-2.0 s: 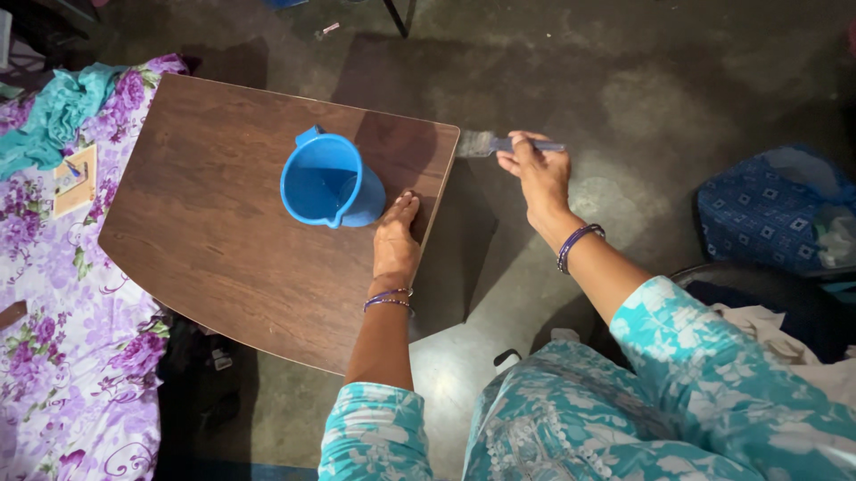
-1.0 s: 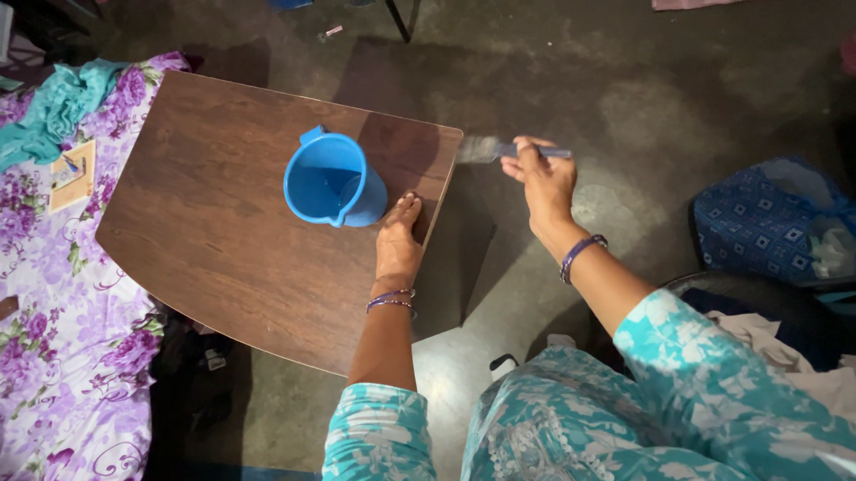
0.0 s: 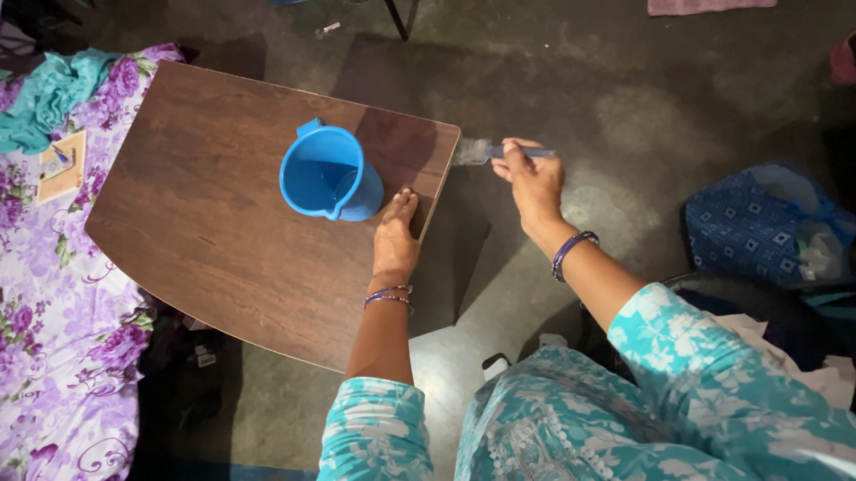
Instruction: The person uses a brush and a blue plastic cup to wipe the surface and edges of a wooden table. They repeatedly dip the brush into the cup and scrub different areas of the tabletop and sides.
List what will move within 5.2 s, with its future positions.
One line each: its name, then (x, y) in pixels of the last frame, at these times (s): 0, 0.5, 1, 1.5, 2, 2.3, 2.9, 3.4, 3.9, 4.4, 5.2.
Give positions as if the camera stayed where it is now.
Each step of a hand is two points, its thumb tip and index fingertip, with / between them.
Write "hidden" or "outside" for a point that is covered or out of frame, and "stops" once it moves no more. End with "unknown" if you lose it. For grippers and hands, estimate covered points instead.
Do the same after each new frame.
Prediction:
paintbrush with a grey-blue handle: (498, 151) (490, 165) (476, 185) (475, 191) (477, 191) (476, 186) (463, 215) (460, 227) (463, 217) (460, 205) (354, 261)
left hand: (406, 225)/(414, 195) (388, 243)/(398, 213) (383, 258)/(394, 226) (384, 255)/(394, 225) (386, 256)/(395, 224) (386, 256)/(395, 224) (381, 262)/(395, 227) (370, 273)/(383, 245) (371, 273)/(383, 244) (372, 273)/(383, 244) (341, 286)/(358, 294)
right hand: (511, 145)/(504, 143) (503, 157)/(497, 155) (491, 173)/(486, 174) (488, 178)/(482, 180) (494, 179)/(487, 180) (487, 177)/(482, 177) (472, 203)/(469, 203) (474, 215)/(470, 216) (477, 205)/(474, 205) (476, 188)/(469, 193) (364, 255)/(356, 250)

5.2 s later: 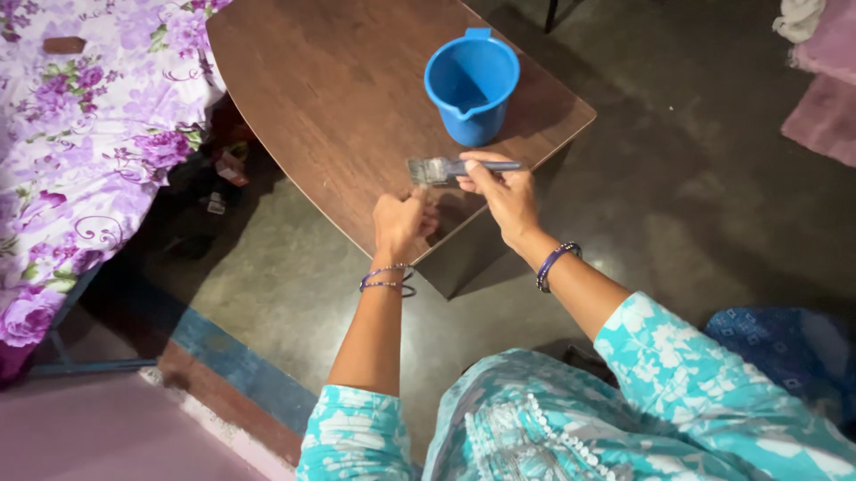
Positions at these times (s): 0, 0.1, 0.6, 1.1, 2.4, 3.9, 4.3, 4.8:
paintbrush with a grey-blue handle: (457, 168) (443, 177) (397, 190) (387, 145) (414, 296) (457, 293) (454, 303) (461, 295)
left hand: (424, 188)/(429, 205) (414, 176)/(426, 201) (400, 176)/(409, 187) (398, 152)/(398, 162) (427, 299)/(415, 308) (467, 296)/(457, 300) (458, 308)/(455, 310) (462, 299)/(459, 301)
right hand: (471, 167)/(464, 160) (451, 177)/(445, 165) (422, 211)/(402, 183) (455, 164)/(437, 158) (457, 202)/(436, 201) (450, 195)/(427, 202) stops

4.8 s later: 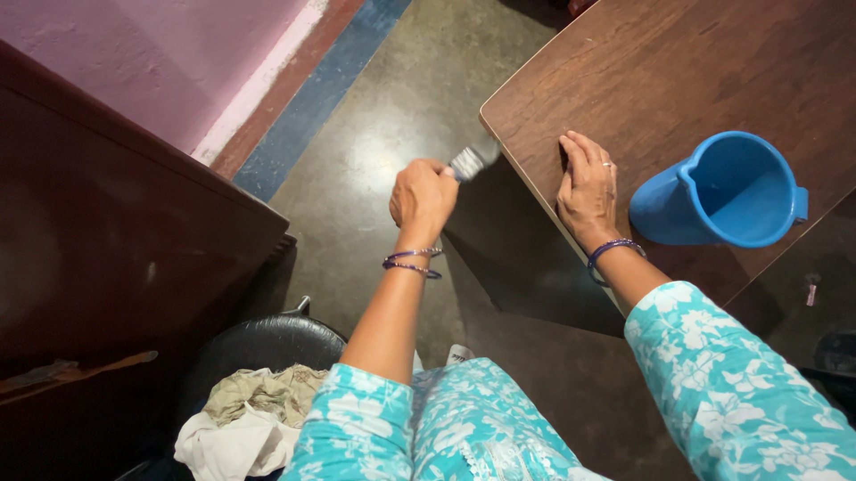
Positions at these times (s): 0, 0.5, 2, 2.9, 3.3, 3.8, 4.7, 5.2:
paintbrush with a grey-blue handle: (455, 171) (465, 188) (465, 166) (499, 220) (545, 270) (569, 302) (610, 355) (582, 345)
left hand: (451, 170)/(448, 171) (456, 182)/(453, 182) (456, 173)/(457, 169) (489, 230)/(491, 223) (528, 273)/(535, 267) (549, 305)/(557, 299) (593, 351)/(598, 339) (565, 341)/(566, 337)
right hand: (570, 167)/(563, 139) (571, 170)/(563, 139) (578, 174)/(567, 141) (626, 259)/(608, 234) (649, 270)/(628, 246) (666, 281)/(641, 257) (694, 316)/(672, 287) (690, 315)/(667, 290)

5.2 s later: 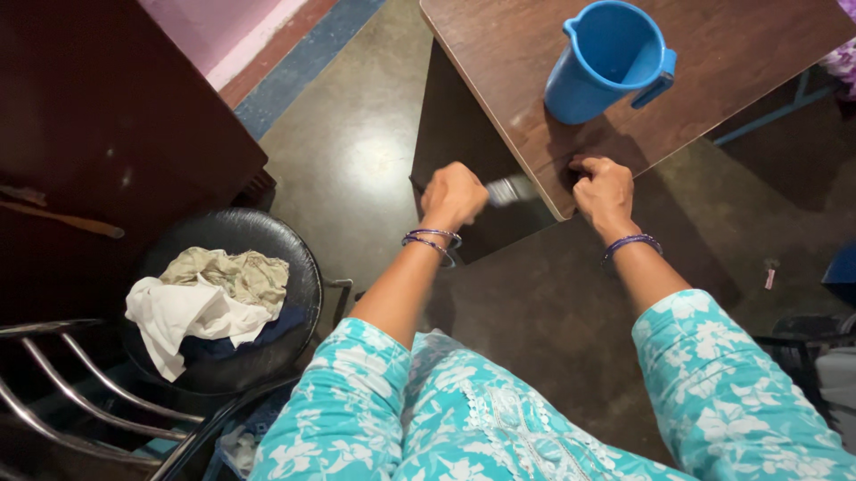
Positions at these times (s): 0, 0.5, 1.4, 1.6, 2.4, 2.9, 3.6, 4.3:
paintbrush with a grey-blue handle: (490, 195) (482, 174) (414, 92) (402, 71) (419, 110) (400, 72) (388, 66) (388, 67)
left hand: (474, 188)/(478, 190) (464, 171)/(469, 181) (403, 116)/(402, 106) (392, 92)/(392, 86) (407, 112)/(414, 106) (394, 81)/(395, 72) (386, 72)/(386, 62) (385, 75)/(386, 66)
right hand: (589, 180)/(573, 161) (587, 177)/(572, 161) (522, 117)/(518, 95) (497, 97)/(502, 64) (493, 84)/(514, 81) stops

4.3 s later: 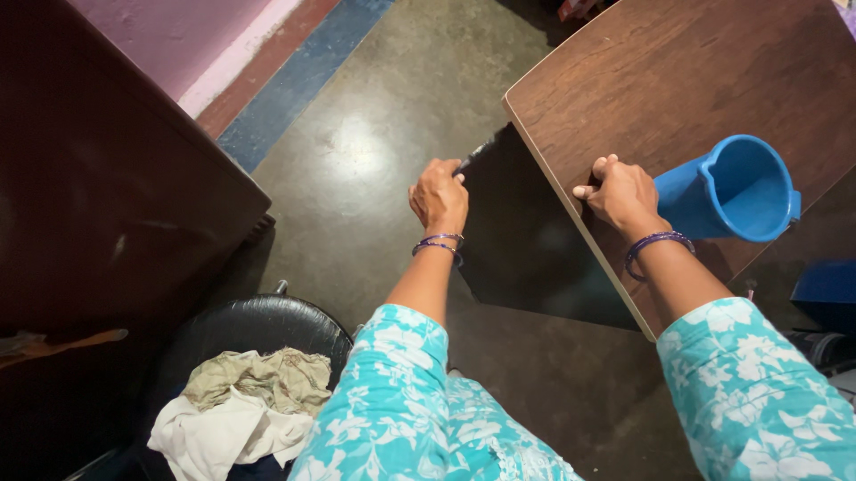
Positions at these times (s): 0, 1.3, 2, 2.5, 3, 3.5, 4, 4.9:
paintbrush with a grey-blue handle: (463, 167) (508, 200) (523, 231) (489, 183) (541, 258) (559, 300) (553, 278) (566, 302)
left hand: (459, 176)/(460, 165) (490, 210)/(503, 200) (504, 237)/(515, 230) (481, 197)/(483, 185) (520, 266)/(534, 261) (541, 306)/(558, 302) (538, 291)/(545, 283) (551, 313)/(561, 306)
right hand: (576, 185)/(601, 182) (575, 185)/(600, 179) (577, 187)/(600, 180) (613, 228)/(600, 194) (639, 268)/(616, 233) (645, 275)/(629, 245) stops

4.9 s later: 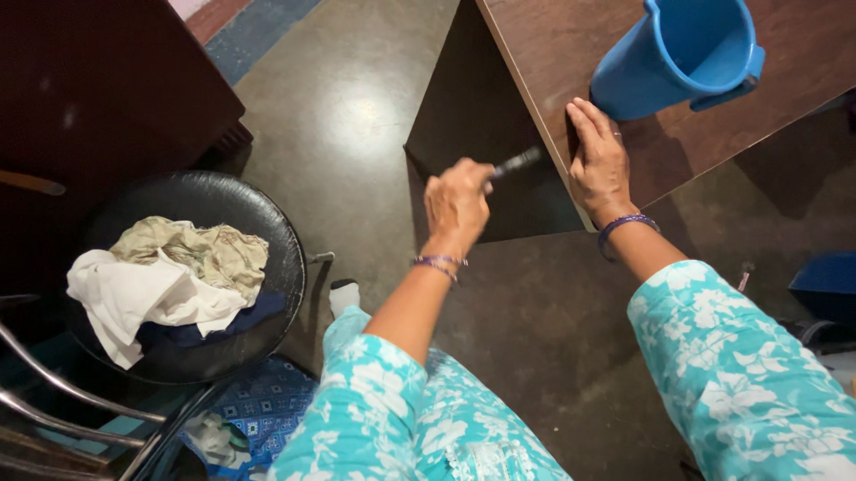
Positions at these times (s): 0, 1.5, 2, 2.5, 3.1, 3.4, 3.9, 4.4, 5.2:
paintbrush with a grey-blue handle: (498, 171) hidden (703, 131) outside (789, 28) (759, 45) outside outside (740, 274)
left hand: (481, 184)/(492, 175) (598, 119)/(570, 117) (650, 97)/(635, 80) (621, 91)/(632, 73) (636, 71)/(672, 30) (646, 72)/(675, 34) (717, 87)/(738, 71) (653, 176)/(672, 171) (612, 216)/(616, 216)
right hand: (586, 142)/(571, 106) (559, 144)/(567, 123) (700, 116)/(701, 119) outside (782, 25)/(801, 14) (745, 46)/(764, 32) outside outside (768, 284)/(751, 278)

